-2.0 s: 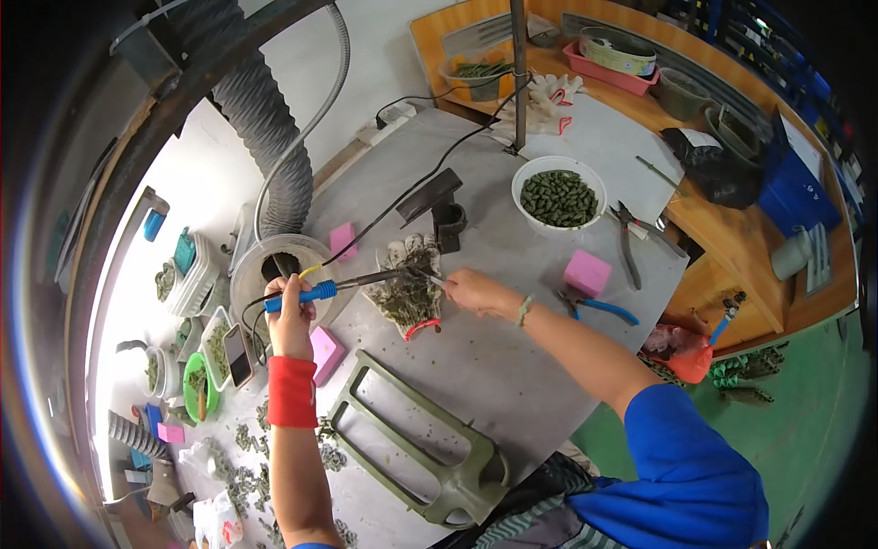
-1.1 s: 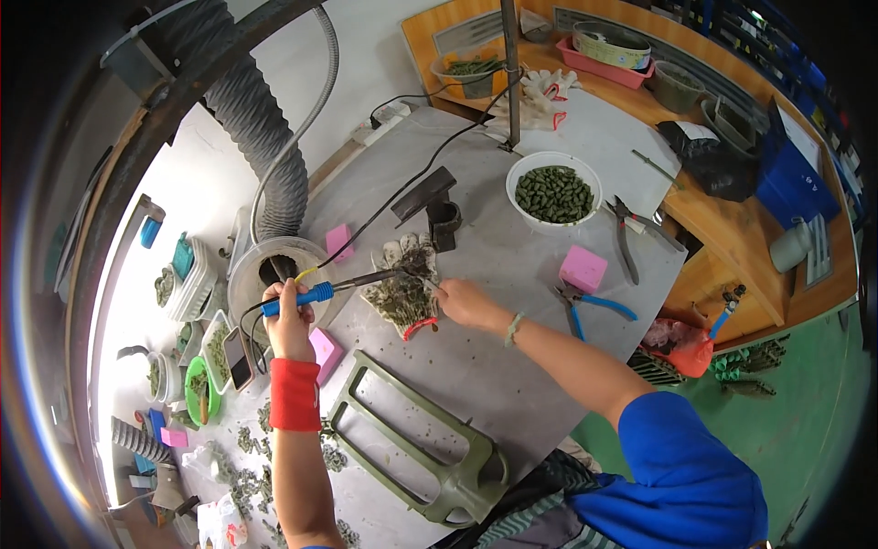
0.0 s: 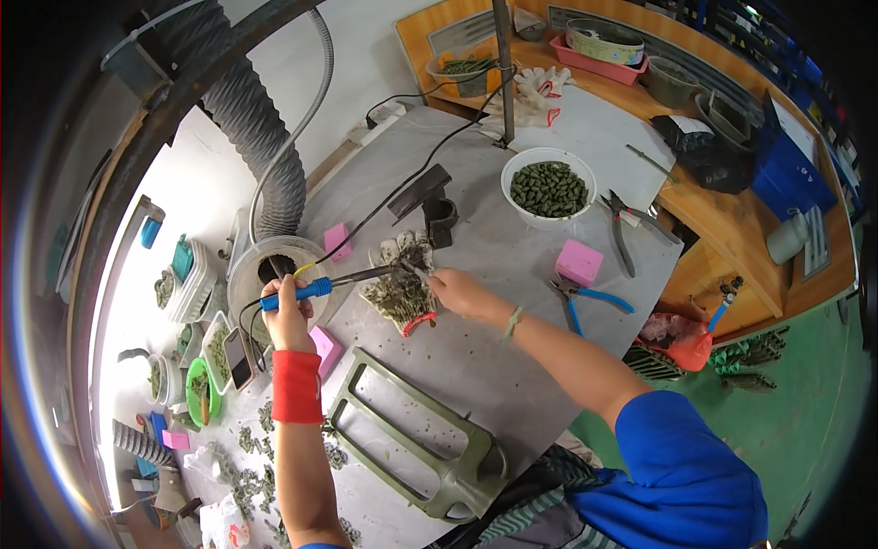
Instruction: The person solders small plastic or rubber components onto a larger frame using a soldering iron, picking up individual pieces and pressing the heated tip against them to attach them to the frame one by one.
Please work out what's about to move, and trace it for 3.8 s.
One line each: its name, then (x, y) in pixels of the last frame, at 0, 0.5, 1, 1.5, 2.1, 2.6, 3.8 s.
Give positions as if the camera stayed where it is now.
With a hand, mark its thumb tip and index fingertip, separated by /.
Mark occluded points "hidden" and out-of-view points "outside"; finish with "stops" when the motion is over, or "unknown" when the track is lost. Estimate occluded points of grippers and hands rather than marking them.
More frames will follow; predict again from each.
blue-handled soldering iron: (331, 283) (329, 285) (329, 285) (329, 286) (332, 285) (334, 284) (355, 296)
left hand: (285, 276)/(283, 282) (287, 280)/(285, 284) (286, 281)/(285, 284) (287, 280)/(286, 285) (289, 279)/(286, 285) (291, 278)/(287, 282) (325, 280)/(325, 301)
right hand: (430, 278)/(438, 290) (436, 275)/(448, 286) (438, 277)/(450, 290) (432, 282)/(443, 299) (428, 288)/(436, 294) (435, 281)/(445, 294) (442, 277)/(453, 280)

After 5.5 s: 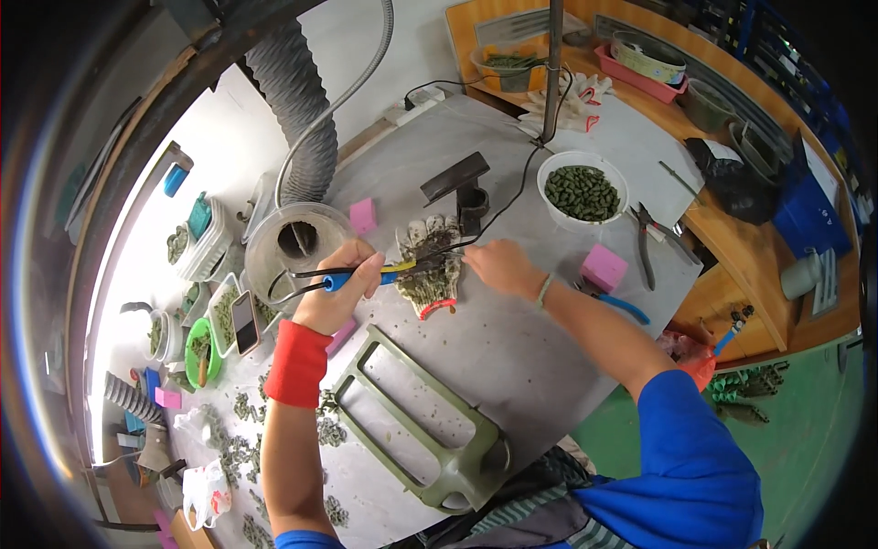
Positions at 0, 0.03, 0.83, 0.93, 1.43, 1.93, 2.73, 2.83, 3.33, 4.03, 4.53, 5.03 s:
blue-handled soldering iron: (387, 276) (388, 276) (388, 278) (387, 279) (385, 277) (383, 279) (378, 276) (379, 276) (378, 277) (386, 267) (458, 237) (571, 311)
thin metal scraper blade: (450, 254) (449, 254) (457, 264) (453, 277) (453, 277) (453, 278) (458, 283) (459, 263) (475, 251) (533, 269) stops
left hand: (379, 258)/(375, 272) (378, 258)/(374, 273) (371, 255)/(365, 276) (371, 255)/(365, 276) (365, 252)/(361, 273) (360, 256)/(358, 274) (353, 247)/(352, 271) (353, 248)/(352, 271) (355, 249)/(352, 271) (358, 222)/(365, 232) (442, 246)/(422, 192) (591, 216)/(590, 151)
right hand: (467, 263)/(477, 262) (467, 262)/(477, 261) (479, 275)/(485, 272) (475, 280)/(483, 278) unknown

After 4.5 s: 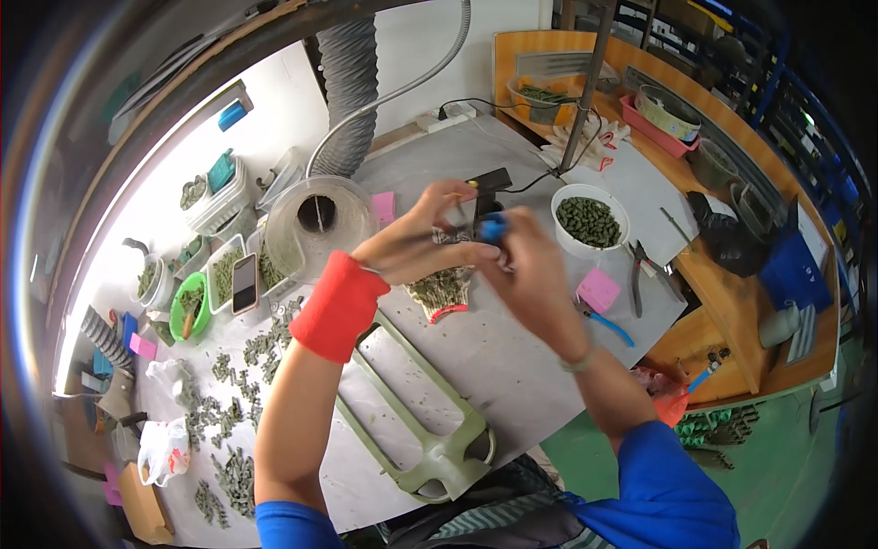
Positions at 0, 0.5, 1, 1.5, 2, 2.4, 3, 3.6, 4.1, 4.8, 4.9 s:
blue-handled soldering iron: (490, 229) (572, 314) (554, 213) (577, 210) (565, 205) (555, 199) (523, 179) (541, 201) (531, 236) (517, 270) (510, 274)
stained work glove with red cuff: (440, 281) (440, 281) (440, 281) (429, 277) (420, 235) stops
large green three-bar frame: (405, 408) (405, 408) (405, 408) (405, 408) (405, 408) (405, 408) (405, 401) (421, 395) (396, 403) stops
left hand: (475, 233)/(465, 185) (603, 233)/(608, 181) (394, 460)/(405, 433) (482, 349)/(471, 317) (470, 302)/(454, 263) (410, 476)/(405, 456) (401, 484)/(383, 468) (417, 467)/(409, 453) (345, 449)/(344, 442) (280, 365)/(272, 364) (272, 366)/(264, 365)
right hand: (478, 253)/(489, 231) (626, 303)/(618, 303) (615, 202)/(602, 205) (625, 204)/(611, 204) (611, 202)/(600, 203) (598, 191)/(587, 194) (551, 159)/(549, 167) (582, 191)/(570, 190) (576, 221)/(563, 221) (559, 253)/(549, 254) (553, 256)/(543, 258)

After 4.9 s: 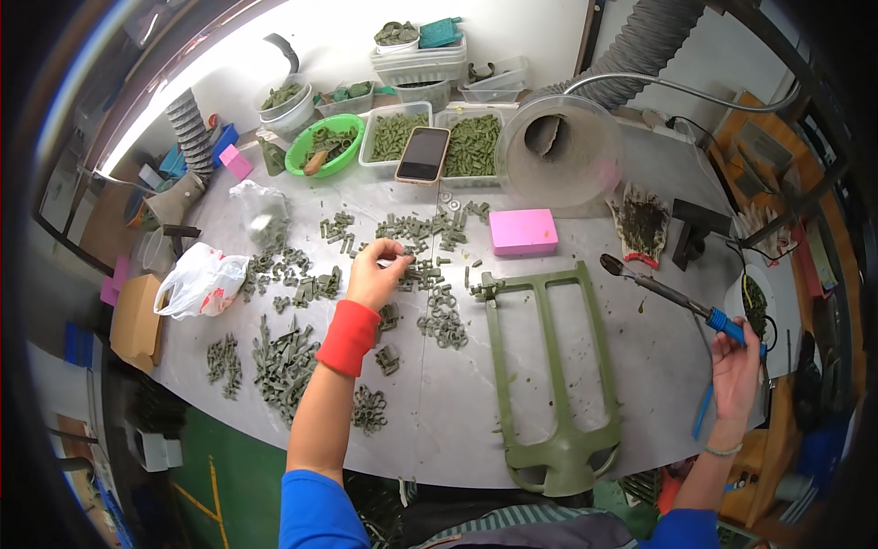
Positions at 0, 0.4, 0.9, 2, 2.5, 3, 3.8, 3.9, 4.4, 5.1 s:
blue-handled soldering iron: (708, 316) (670, 333) (609, 344) (609, 353) (612, 362) (617, 360) (619, 357) (615, 355) (599, 347) (614, 371)
small green molded piece: (410, 258) (444, 294) (484, 299) (491, 297) (487, 296) (487, 296) (487, 296) hidden hidden hidden
small green molded piece: hidden hidden hidden hidden (411, 272) (399, 278) (479, 317) (492, 312) stops
left hand: (406, 258)/(397, 251) (442, 304)/(444, 293) (482, 303)/(486, 293) (489, 301)/(490, 290) (407, 274)/(394, 271) (388, 284)/(390, 275) (463, 325)/(468, 308) (477, 321)/(484, 308) (487, 316)/(489, 308) (415, 255)/(412, 250)
right hand: (749, 326)/(738, 321) (718, 339)/(706, 336) (662, 346)/(644, 344) (664, 350)/(648, 349) (669, 354)/(652, 355) (675, 353)/(657, 355) (674, 354)/(657, 353) (670, 352)/(653, 352) (651, 347)/(635, 346) (671, 359)/(655, 363)

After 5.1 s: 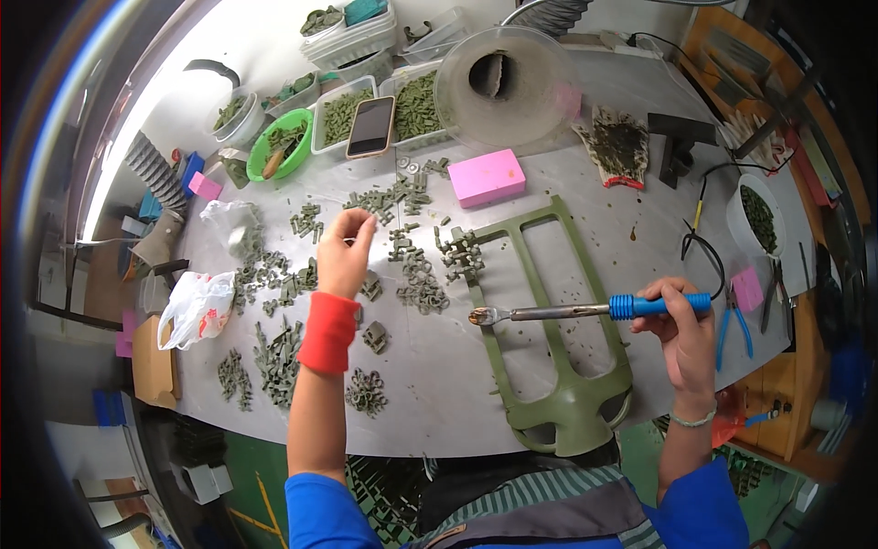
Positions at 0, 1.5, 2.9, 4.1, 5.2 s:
small green molded piece: hidden hidden (368, 202) (450, 302) (480, 295)
left hand: (382, 227)/(379, 223) (463, 288)/(466, 278) (366, 201)/(351, 200) (446, 312)/(444, 294) (474, 303)/(475, 294)
right hand: (671, 287)/(654, 294) (666, 285)/(648, 289) (684, 293)/(667, 305) (687, 296)/(670, 301) (661, 294)/(643, 295)

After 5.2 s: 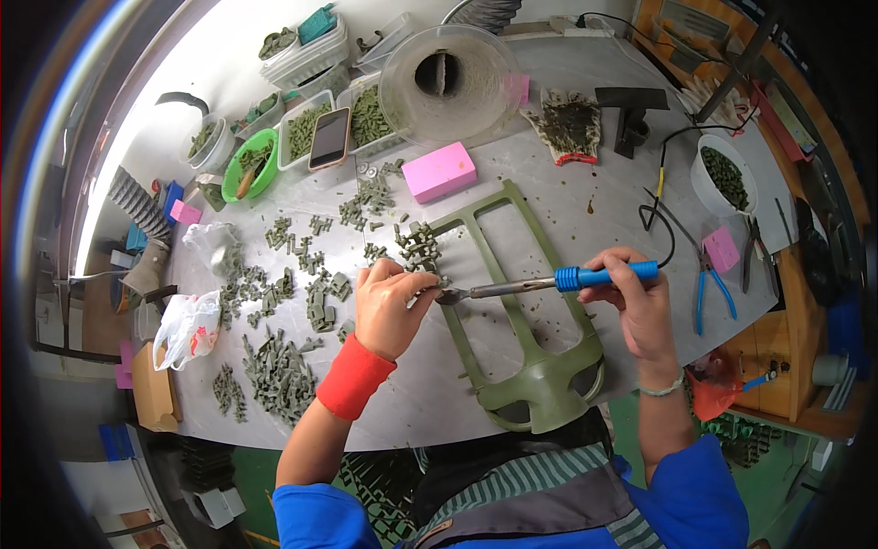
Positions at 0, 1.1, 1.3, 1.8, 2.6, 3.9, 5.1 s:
blue-handled soldering iron: (556, 280) (580, 297) (585, 294) (567, 290) (598, 300) (594, 229) (603, 240)
small green molded piece: hidden (307, 236) (365, 272) (443, 305) (434, 298) stops
left hand: (433, 295)/(433, 285) (314, 241)/(308, 231) (367, 280)/(368, 265) (441, 309)/(440, 298) (425, 286)/(423, 276) (448, 216)/(447, 207) (349, 229)/(333, 224)
right hand: (614, 260)/(597, 264) (642, 263)/(627, 275) (647, 264)/(630, 274) (626, 265)/(609, 273) (656, 266)/(640, 278) (652, 214)/(635, 218) (660, 216)/(645, 225)

